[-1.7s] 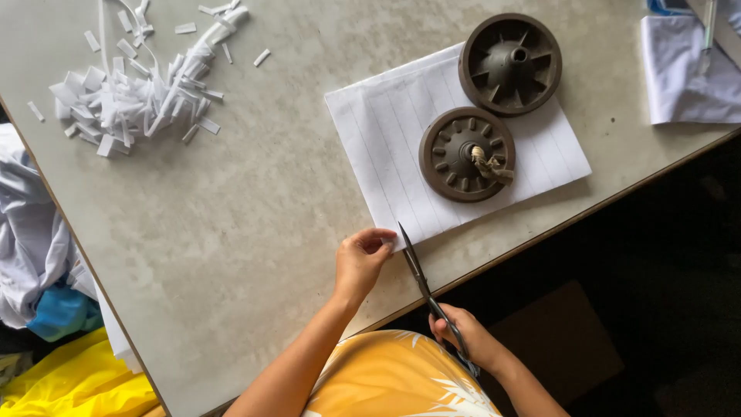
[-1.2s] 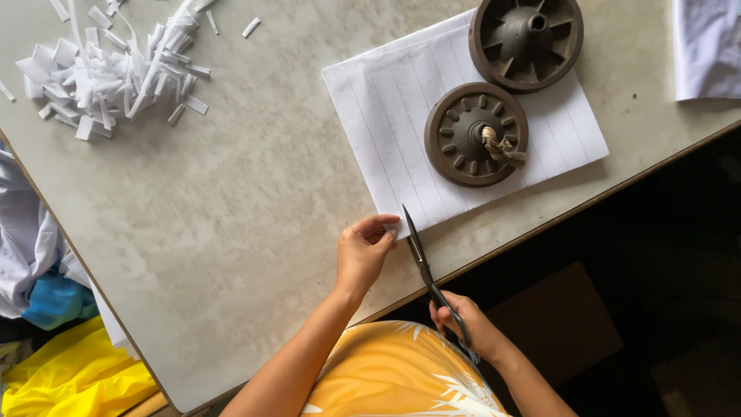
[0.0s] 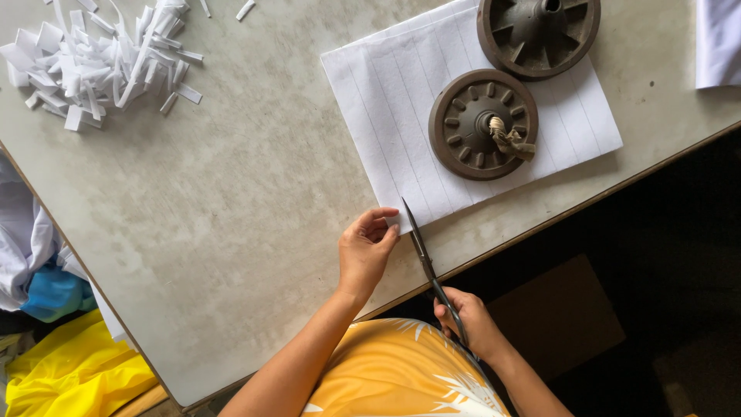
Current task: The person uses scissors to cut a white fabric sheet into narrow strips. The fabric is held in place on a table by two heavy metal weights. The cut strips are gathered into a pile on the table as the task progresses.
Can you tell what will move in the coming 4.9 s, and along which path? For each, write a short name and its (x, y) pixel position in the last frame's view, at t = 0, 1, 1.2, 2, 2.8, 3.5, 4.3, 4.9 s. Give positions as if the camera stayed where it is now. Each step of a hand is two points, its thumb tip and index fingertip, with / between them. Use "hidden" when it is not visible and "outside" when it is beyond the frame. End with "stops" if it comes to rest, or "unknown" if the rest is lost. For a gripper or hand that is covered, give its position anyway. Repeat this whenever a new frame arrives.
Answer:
large black scissors: (428, 268) (431, 265) (431, 263) (425, 252) (422, 232) (418, 222) (417, 210) (413, 196)
narrow white fabric strip: hidden hidden hidden hidden (397, 207) (395, 201) (391, 189) (389, 177)
left hand: (397, 228)/(398, 216) (402, 229)/(403, 217) (402, 229)/(403, 217) (387, 205)/(387, 191) (391, 207)/(390, 194) (378, 177)/(377, 159) (376, 149)/(368, 128) (367, 140)/(366, 121)
right hand: (433, 307)/(441, 316) (432, 298)/(444, 312) (431, 296)/(444, 312) (425, 284)/(444, 302) (415, 258)/(434, 277) (413, 249)/(435, 270) (411, 235)/(430, 259) (407, 223)/(435, 245)

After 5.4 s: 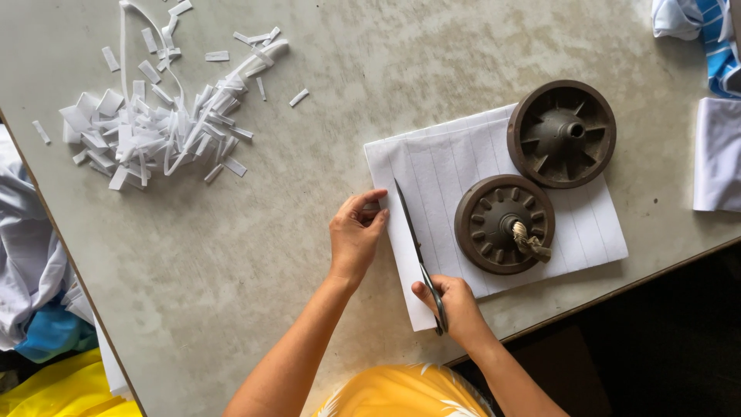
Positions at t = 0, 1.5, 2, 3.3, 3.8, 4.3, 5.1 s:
large black scissors: (420, 256) (409, 210) (408, 217) (256, 200) (268, 202) (185, 134) (343, 265)
narrow white fabric strip: (402, 246) (401, 244) (296, 262) (111, 266) (136, 263) (193, 316) outside
left hand: (386, 212)/(387, 194) (380, 183)/(379, 162) (296, 211)/(310, 186) (95, 221)/(132, 184) (131, 220)/(159, 187) (163, 325)/(157, 310) outside/(41, 413)
right hand: (411, 283)/(443, 300) (400, 230)/(421, 259) (421, 266)/(427, 263) (277, 248)/(316, 240) (287, 242)/(318, 242) (205, 212)/(216, 186) (380, 298)/(384, 294)

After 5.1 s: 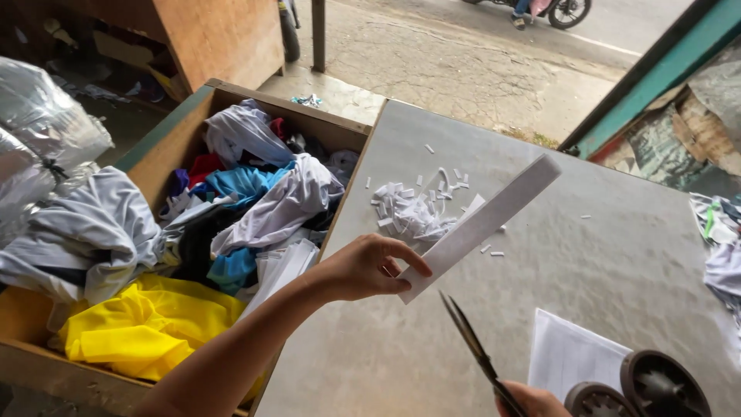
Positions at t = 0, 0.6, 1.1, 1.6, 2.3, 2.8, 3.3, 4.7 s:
large black scissors: (484, 361) (453, 344) (474, 393) outside outside (570, 396) outside outside
round metal weight with rope knot: (600, 404) (600, 404) (600, 404) (600, 404) (600, 404) outside outside outside
narrow white fabric strip: (479, 228) (473, 234) (311, 234) (276, 303) stops
left hand: (406, 286)/(430, 276) (404, 303)/(427, 287) (289, 293)/(299, 266) (253, 294)/(267, 289) (503, 360)/(496, 338) outside/(526, 374) outside/(513, 379) (519, 407)/(534, 403)
right hand: (502, 404)/(502, 406) (482, 403)/(484, 399) unknown

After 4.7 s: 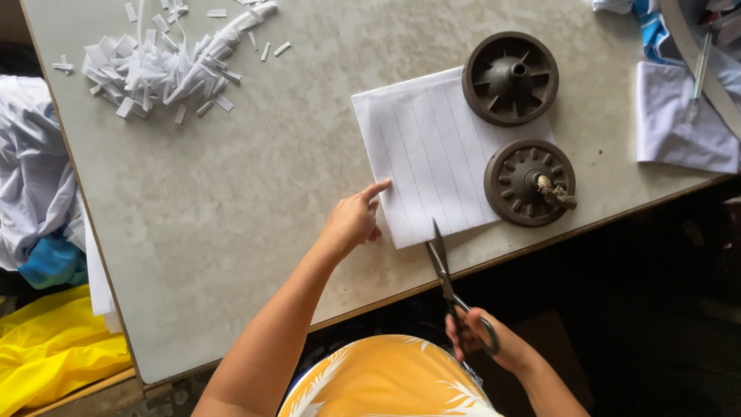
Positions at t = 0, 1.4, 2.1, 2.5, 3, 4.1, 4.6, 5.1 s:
large black scissors: (447, 286) (420, 282) (422, 284) (421, 284) (419, 281) (418, 269) (418, 262) (417, 258)
left hand: (366, 202)/(388, 184) (394, 235)/(378, 192) (395, 238)/(386, 213) (394, 239)/(386, 214) (393, 239)/(385, 215) (388, 222)/(386, 202) (390, 224)/(388, 205) (388, 214)/(383, 193)
right hand: (479, 312)/(452, 335) (423, 309)/(428, 327) (422, 313)/(428, 329) (421, 317)/(429, 332) (419, 315)/(429, 333) (414, 296)/(429, 318) (413, 286)/(428, 307) (410, 278)/(426, 302)

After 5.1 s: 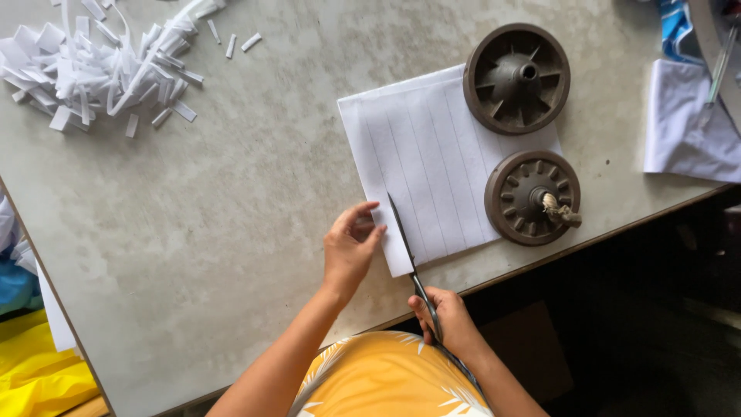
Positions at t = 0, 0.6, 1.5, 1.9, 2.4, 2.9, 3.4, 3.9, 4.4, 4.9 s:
large black scissors: (415, 273) (412, 264) (403, 241) (399, 227) (399, 221) (398, 207) (394, 186) (390, 178) (361, 178) (272, 158)
narrow white fabric strip: (391, 237) (386, 227) (378, 211) (373, 205) (376, 203) (381, 204) (383, 206) (381, 205) (181, 227) (107, 234)
left hand: (384, 228)/(378, 205) (373, 210)/(371, 189) (362, 181)/(361, 159) (364, 184)/(362, 161) (354, 148)/(353, 131) (357, 151)/(356, 132) (360, 155)/(358, 133) (359, 155)/(356, 132) (187, 172)/(226, 142) (99, 177)/(144, 129)
right hand: (408, 296)/(425, 319) (403, 286)/(423, 307) (395, 266)/(410, 289) (391, 253)/(411, 276) (391, 247)/(409, 272) (392, 235)/(418, 254) (387, 212)/(404, 238) (384, 208)/(403, 230) (394, 222)/(413, 222) (299, 197)/(335, 196)

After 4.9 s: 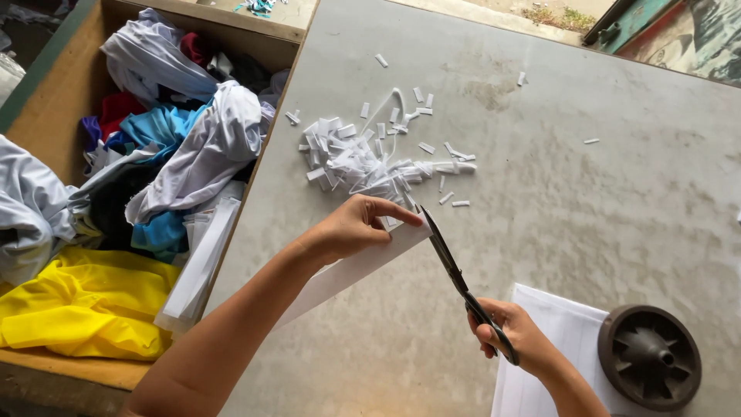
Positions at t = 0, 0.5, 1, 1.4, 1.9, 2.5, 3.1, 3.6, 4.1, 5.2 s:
large black scissors: (460, 281) (434, 251) (436, 239) (459, 166) (605, 169) (429, 364) (411, 328) (447, 360) (477, 384) outside
narrow white fabric strip: (351, 271) (338, 241) (339, 244) (373, 279) (444, 282) (453, 227) (414, 204) (225, 240) (219, 255) hidden
left hand: (379, 238)/(421, 226) (360, 211)/(397, 199) (364, 214)/(397, 198) (392, 254)/(402, 237) (349, 352)/(376, 349) (330, 321)/(370, 310) (313, 313)/(345, 290) (199, 301)/(219, 273) (228, 206)/(254, 201) (494, 397)/(472, 356)
right hand: (478, 327)/(484, 336) (443, 288)/(459, 300) (439, 277)/(454, 287) (442, 227)/(452, 214) (559, 219)/(556, 220) outside (450, 390)/(454, 389) unknown

